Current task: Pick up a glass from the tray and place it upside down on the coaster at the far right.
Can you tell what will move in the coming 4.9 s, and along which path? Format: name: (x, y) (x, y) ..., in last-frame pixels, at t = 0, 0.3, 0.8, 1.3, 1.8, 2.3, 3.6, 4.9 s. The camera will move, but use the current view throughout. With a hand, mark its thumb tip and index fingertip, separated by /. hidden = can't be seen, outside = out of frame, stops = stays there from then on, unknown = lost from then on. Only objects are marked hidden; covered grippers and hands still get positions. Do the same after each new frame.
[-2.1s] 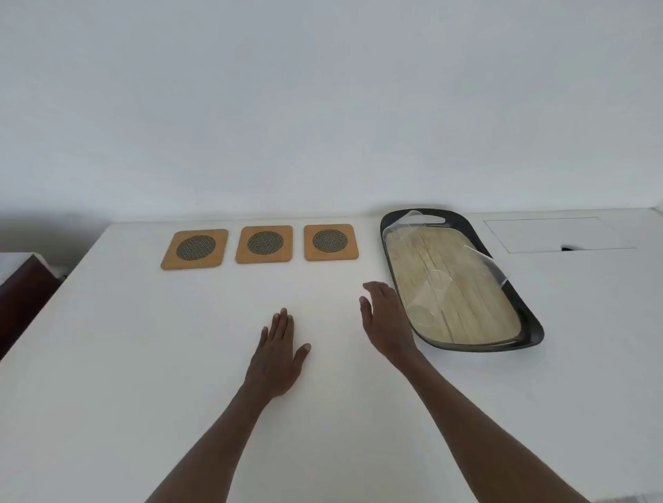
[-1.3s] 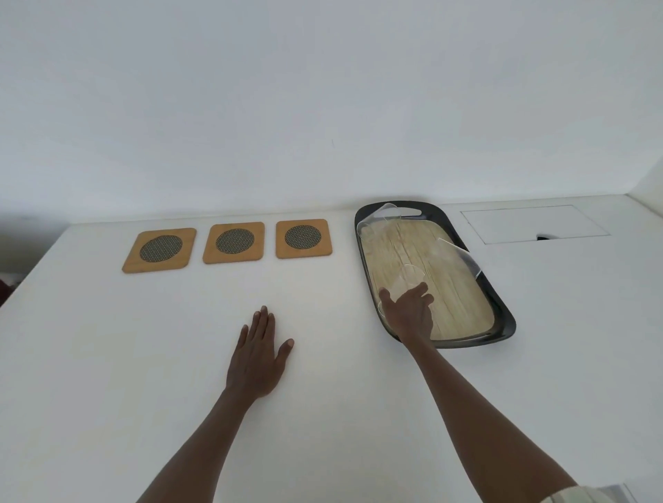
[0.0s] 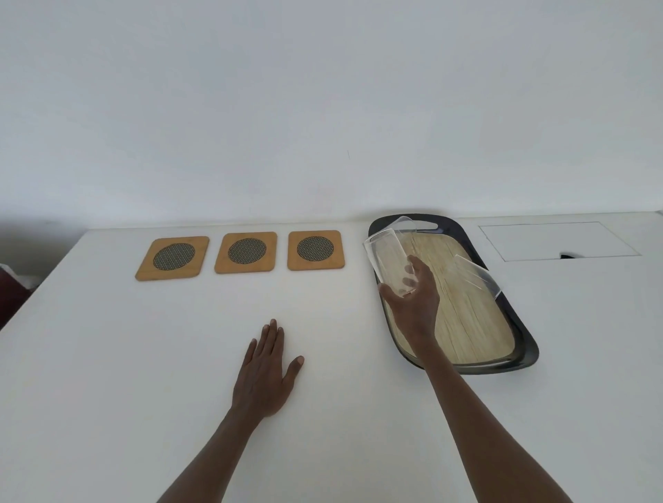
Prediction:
clear drinking glass: (392, 262) (392, 260) (396, 264) (402, 264) (392, 261) (365, 243) (316, 230) (313, 230)
left hand: (297, 356)/(276, 325) (297, 356)/(276, 326) (298, 357)/(275, 326) (298, 357)/(276, 325) (293, 348)/(270, 319) (279, 315)/(255, 294) stops
right hand: (381, 285)/(410, 259) (384, 278)/(412, 257) (387, 277)/(416, 256) (390, 278)/(427, 257) (385, 269)/(417, 244) (356, 252)/(384, 224) (306, 229)/(327, 208) (301, 219)/(335, 201)

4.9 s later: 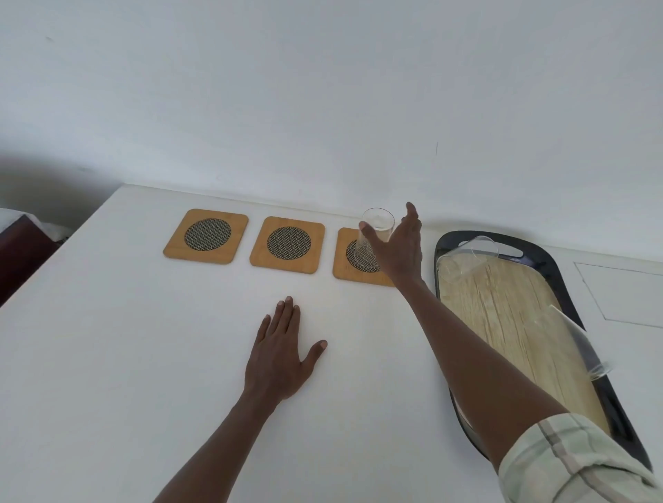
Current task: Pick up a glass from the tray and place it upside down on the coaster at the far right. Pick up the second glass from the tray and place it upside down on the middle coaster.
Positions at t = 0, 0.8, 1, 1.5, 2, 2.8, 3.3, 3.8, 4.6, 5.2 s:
clear drinking glass: (572, 341) (572, 341) (572, 341) (572, 341) (575, 344) (565, 342) (556, 319) (531, 324) (488, 327) (402, 305)
left hand: (320, 339)/(292, 303) (321, 342)/(293, 307) (339, 356)/(311, 317) (413, 370)/(384, 322) (418, 373)/(389, 324) (415, 371)/(389, 324) (416, 371)/(390, 324) (417, 372)/(390, 324) (360, 369)/(338, 326) (257, 340)/(237, 304)
right hand: (362, 224)/(408, 207) (436, 289)/(454, 277) (464, 308)/(477, 297) (553, 337)/(563, 331) (561, 360)/(605, 338) (557, 368)/(584, 342) (542, 336)/(581, 319) (519, 331)/(572, 316) (469, 339)/(526, 311) (384, 321)/(439, 287)

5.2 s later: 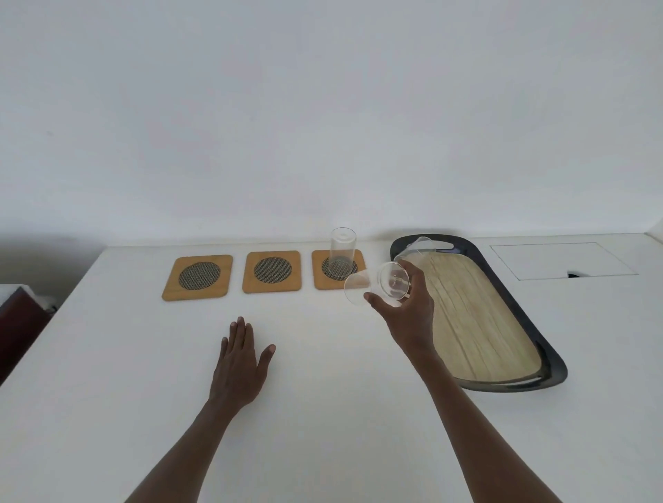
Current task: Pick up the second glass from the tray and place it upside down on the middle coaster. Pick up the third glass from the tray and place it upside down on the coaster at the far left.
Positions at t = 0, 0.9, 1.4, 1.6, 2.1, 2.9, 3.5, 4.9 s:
clear drinking glass: (377, 284) (281, 250) (270, 252) stops
left hand: (269, 345)/(244, 323) (245, 334)/(220, 316) (244, 335)/(221, 315) (245, 335)/(221, 315) (246, 335)/(221, 315) (245, 336)/(219, 315) (279, 344)/(257, 323) (363, 330)/(339, 309)
right hand: (367, 297)/(398, 264) (271, 260)/(292, 230) (260, 255)/(279, 228) (257, 253)/(277, 227) (257, 253)/(277, 228) (271, 266)/(296, 244) (339, 286)/(354, 268) (427, 271)/(436, 272)

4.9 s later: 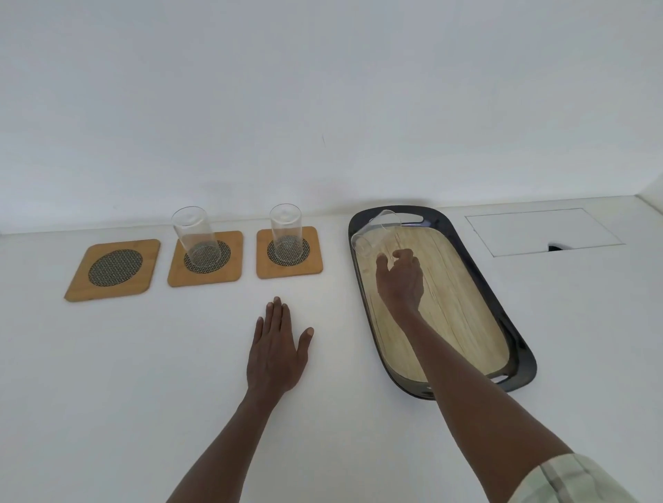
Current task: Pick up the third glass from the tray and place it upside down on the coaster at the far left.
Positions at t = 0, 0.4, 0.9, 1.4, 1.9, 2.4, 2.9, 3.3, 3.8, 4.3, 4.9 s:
clear drinking glass: (375, 230) (375, 230) (377, 231) (377, 232) (378, 236) (383, 251) (385, 249) (382, 256) (372, 264) (332, 272) (205, 291)
left hand: (306, 329)/(280, 303) (308, 330)/(280, 302) (309, 329)/(281, 301) (311, 330)/(281, 301) (312, 330)/(281, 302) (314, 332)/(281, 302) (315, 332)/(282, 302) (315, 332)/(282, 303) (313, 333)/(280, 303) (252, 345)/(221, 315) (124, 375)/(91, 346)
right hand: (383, 255)/(396, 254) (371, 230)/(397, 239) (360, 228)/(383, 244) (358, 226)/(371, 236) (367, 243)/(375, 248) (377, 260)/(400, 251) (378, 261)/(415, 246) (375, 262)/(411, 240) (364, 271)/(399, 246) (324, 283)/(360, 248) (198, 304)/(229, 261)

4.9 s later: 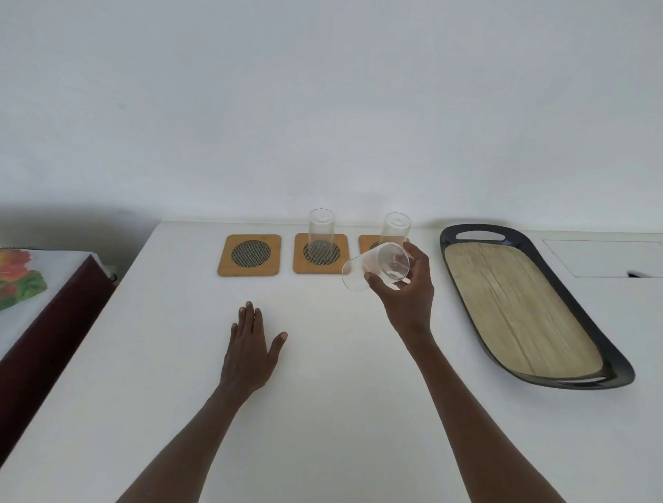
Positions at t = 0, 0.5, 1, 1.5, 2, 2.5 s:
clear drinking glass: (375, 267) (314, 255) (264, 230) (244, 233) stops
left hand: (281, 333)/(253, 309) (235, 318)/(206, 300) stops
right hand: (368, 276)/(399, 245) (307, 265)/(335, 235) (255, 236)/(279, 208) (234, 233)/(257, 209) stops

